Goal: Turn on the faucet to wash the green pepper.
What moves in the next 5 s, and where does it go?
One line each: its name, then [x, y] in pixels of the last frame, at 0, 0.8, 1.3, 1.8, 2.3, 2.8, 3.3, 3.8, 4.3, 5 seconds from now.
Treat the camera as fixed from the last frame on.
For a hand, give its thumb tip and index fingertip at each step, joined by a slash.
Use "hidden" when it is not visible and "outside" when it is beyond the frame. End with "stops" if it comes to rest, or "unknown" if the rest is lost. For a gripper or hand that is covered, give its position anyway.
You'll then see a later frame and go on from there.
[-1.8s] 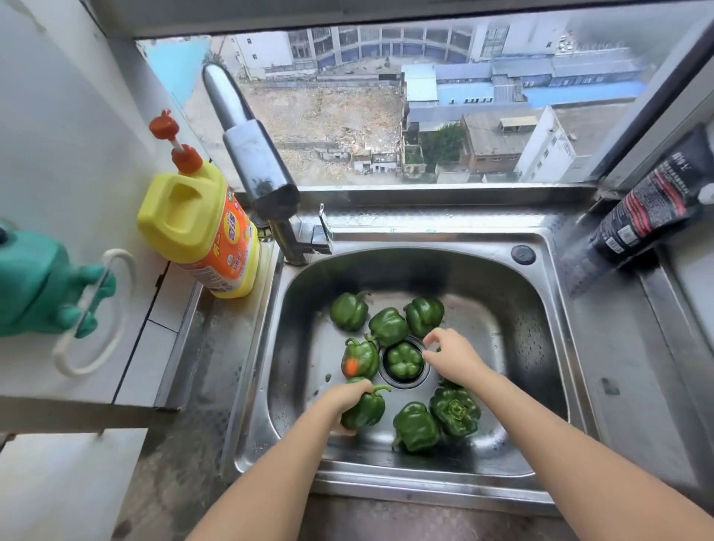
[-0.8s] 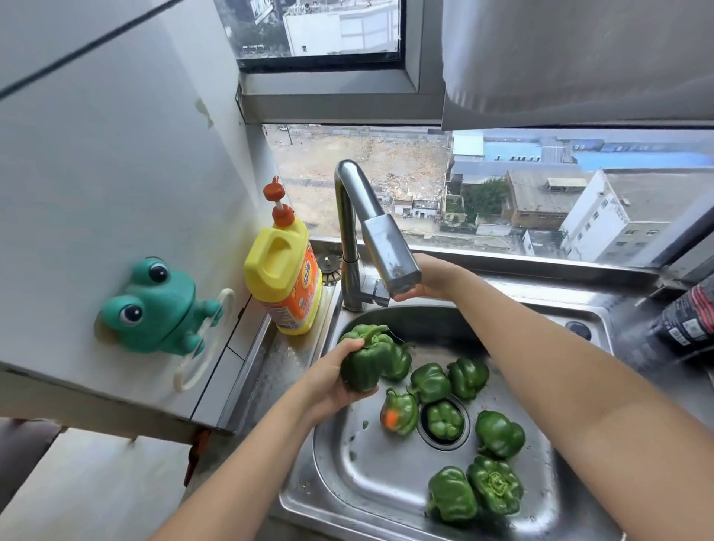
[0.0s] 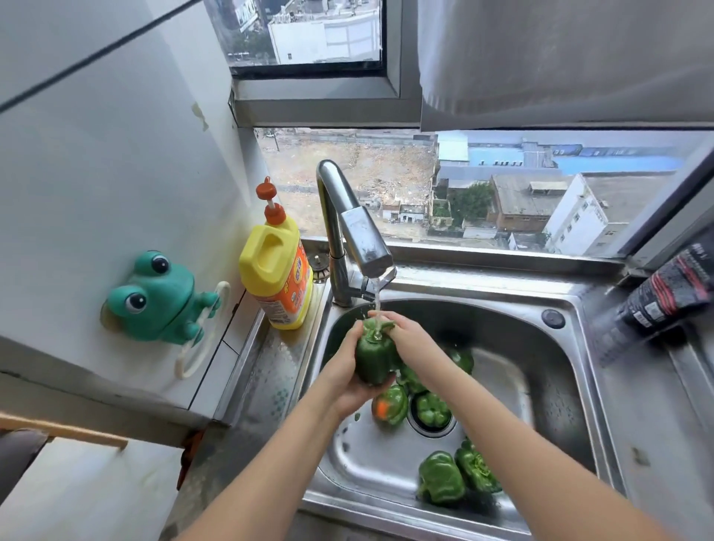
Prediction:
green bell pepper: [376, 352] [389, 334] [389, 310] [392, 303] [388, 304] [380, 300] [397, 304] [384, 316] [384, 316] [373, 312]
left hand: [369, 325]/[384, 340] [383, 308]/[394, 313] [371, 294]/[383, 304] [369, 278]/[382, 281] [370, 280]/[399, 284] [371, 284]/[388, 277] [373, 279]/[383, 274] [371, 276]/[387, 296] [371, 281]/[395, 293] [379, 276]/[397, 271]
right hand: [378, 319]/[366, 314] [397, 313]/[383, 300] [389, 305]/[399, 283] [375, 292]/[387, 278] [407, 277]/[391, 267] [402, 284]/[388, 266] [401, 285]/[382, 284] [372, 297]/[378, 283] [360, 289]/[379, 286] [372, 278]/[360, 272]

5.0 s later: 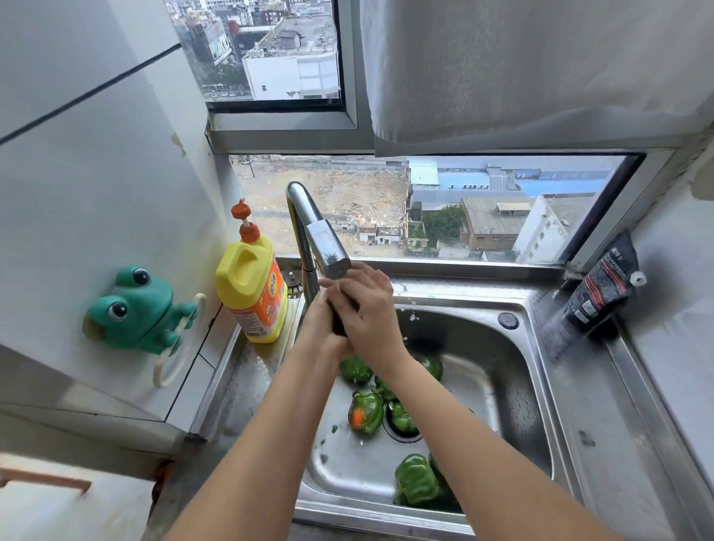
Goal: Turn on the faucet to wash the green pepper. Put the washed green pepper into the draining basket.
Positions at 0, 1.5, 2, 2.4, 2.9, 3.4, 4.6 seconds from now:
green bell pepper: [339, 315] [336, 335] [321, 330] [321, 322] [360, 350] [444, 393] outside
chrome faucet lever: hidden [349, 298] [336, 294] [334, 289] [346, 289] stops
left hand: [345, 283]/[360, 278] [330, 314]/[343, 321] [336, 348]/[325, 315] [337, 353]/[313, 302] [362, 389]/[358, 325] [424, 419]/[432, 344] outside
right hand: [336, 283]/[326, 278] [345, 295]/[344, 289] [343, 287]/[351, 271] [345, 284]/[353, 254] [361, 309]/[362, 308] [438, 442]/[434, 359] outside

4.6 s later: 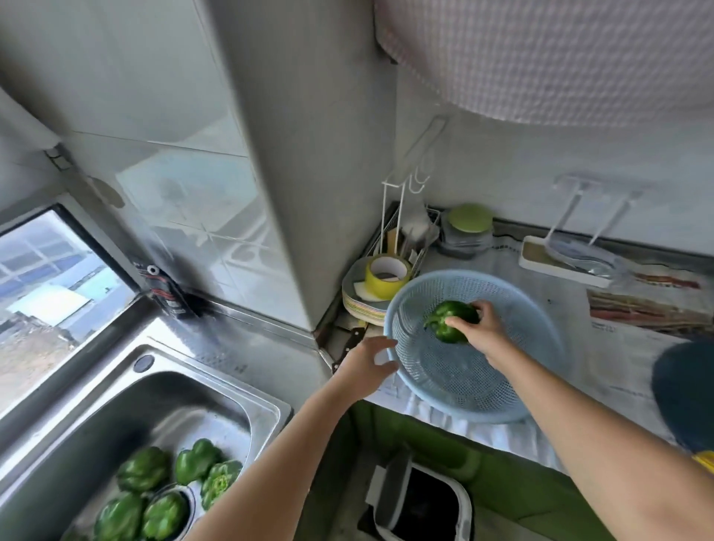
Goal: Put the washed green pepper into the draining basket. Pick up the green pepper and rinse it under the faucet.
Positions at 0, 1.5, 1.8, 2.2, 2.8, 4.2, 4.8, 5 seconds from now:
wrinkled green bell pepper: [222, 483] [222, 483] [222, 483] [221, 489] [33, 540] outside outside outside
left hand: [396, 364]/[398, 339] outside outside outside outside/[51, 518] outside outside outside
right hand: [445, 321]/[466, 307] [188, 482]/[193, 484] [190, 503]/[220, 449] [192, 513]/[229, 453] outside/[8, 526] outside outside outside

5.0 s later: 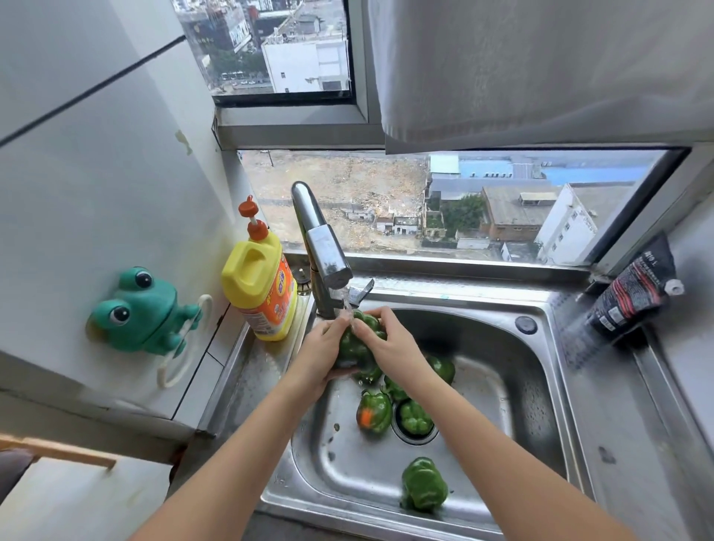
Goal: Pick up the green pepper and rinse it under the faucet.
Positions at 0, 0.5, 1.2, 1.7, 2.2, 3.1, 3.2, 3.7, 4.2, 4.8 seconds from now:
wrinkled green bell pepper: [357, 340] [357, 340] [352, 341] [357, 333] [350, 330] [360, 334] [358, 343] [371, 334] [348, 317] [348, 314]
left hand: [351, 312]/[363, 321] [347, 312]/[355, 321] [344, 316]/[361, 319] [358, 306]/[386, 321] [346, 301]/[369, 309] [361, 312]/[373, 331] [367, 317]/[372, 330] [359, 309]/[378, 316] [351, 296]/[373, 304] [329, 288]/[337, 284]
right hand: [352, 321]/[358, 323] [361, 350]/[349, 323] [340, 319]/[347, 320] [343, 306]/[360, 304] [357, 307]/[345, 293] [359, 301]/[346, 306] [357, 305]/[344, 311] [357, 302]/[351, 308] [360, 290]/[353, 286] [348, 299]/[339, 293]

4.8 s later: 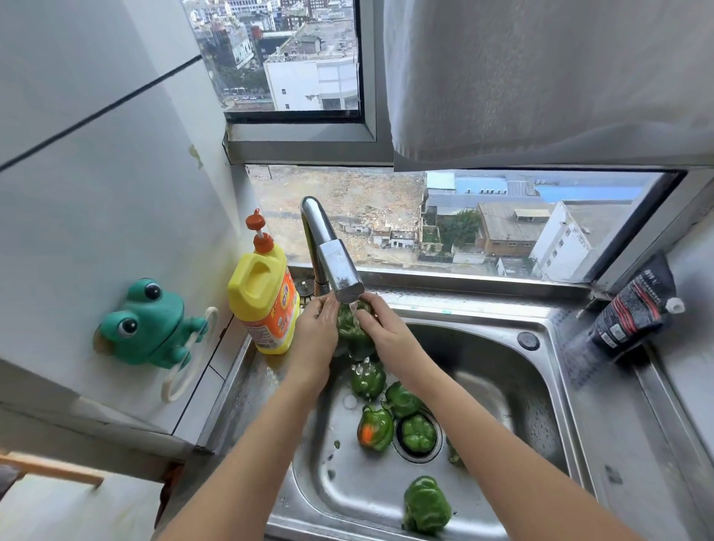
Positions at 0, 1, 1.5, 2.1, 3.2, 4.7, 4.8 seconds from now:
wrinkled green bell pepper: [355, 328] [358, 329] [352, 333] [352, 352] [347, 367] [423, 412] [440, 413]
chrome faucet lever: [372, 302] [372, 302] [371, 302] [370, 303] [364, 306] [357, 300] [357, 300]
left hand: [336, 302]/[343, 297] [322, 300]/[345, 308] [349, 305]/[366, 310] [357, 354]/[364, 351] [347, 401]/[349, 335] [420, 431]/[411, 347] [433, 432]/[425, 343]
right hand: [355, 313]/[346, 307] [377, 319]/[358, 313] [375, 318]/[362, 305] [374, 307]/[372, 301] [357, 301]/[357, 297] [405, 393]/[409, 381] [416, 395]/[422, 377]

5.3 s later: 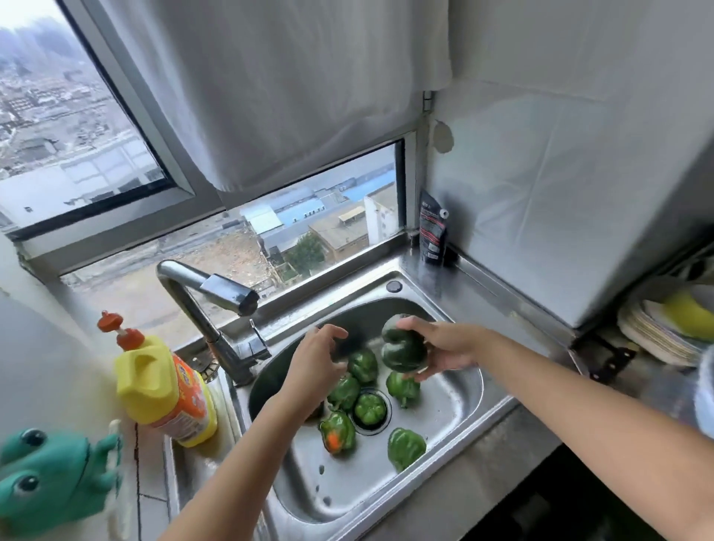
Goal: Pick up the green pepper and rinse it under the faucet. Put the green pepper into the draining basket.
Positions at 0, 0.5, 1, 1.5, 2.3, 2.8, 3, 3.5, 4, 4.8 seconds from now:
wrinkled green bell pepper: [404, 344] [492, 378] outside outside outside hidden hidden hidden hidden hidden
green bell pepper: [404, 388] [404, 388] [404, 388] [404, 388] [404, 388] [404, 388] [404, 388] [414, 387] [366, 369] [266, 391]
left hand: [346, 362]/[348, 330] [424, 368]/[416, 355] [670, 384]/[669, 374] outside [545, 376]/[543, 375] [351, 448]/[352, 460] [342, 473]/[343, 489] [340, 473]/[336, 491] [344, 407]/[357, 434] [239, 374]/[269, 376]
right hand: [391, 330]/[391, 342] [458, 380]/[470, 338] outside outside [610, 333]/[643, 359] [426, 374]/[429, 365] [410, 386]/[403, 360] [417, 407]/[402, 377] [359, 377]/[357, 353] [248, 332]/[254, 339]

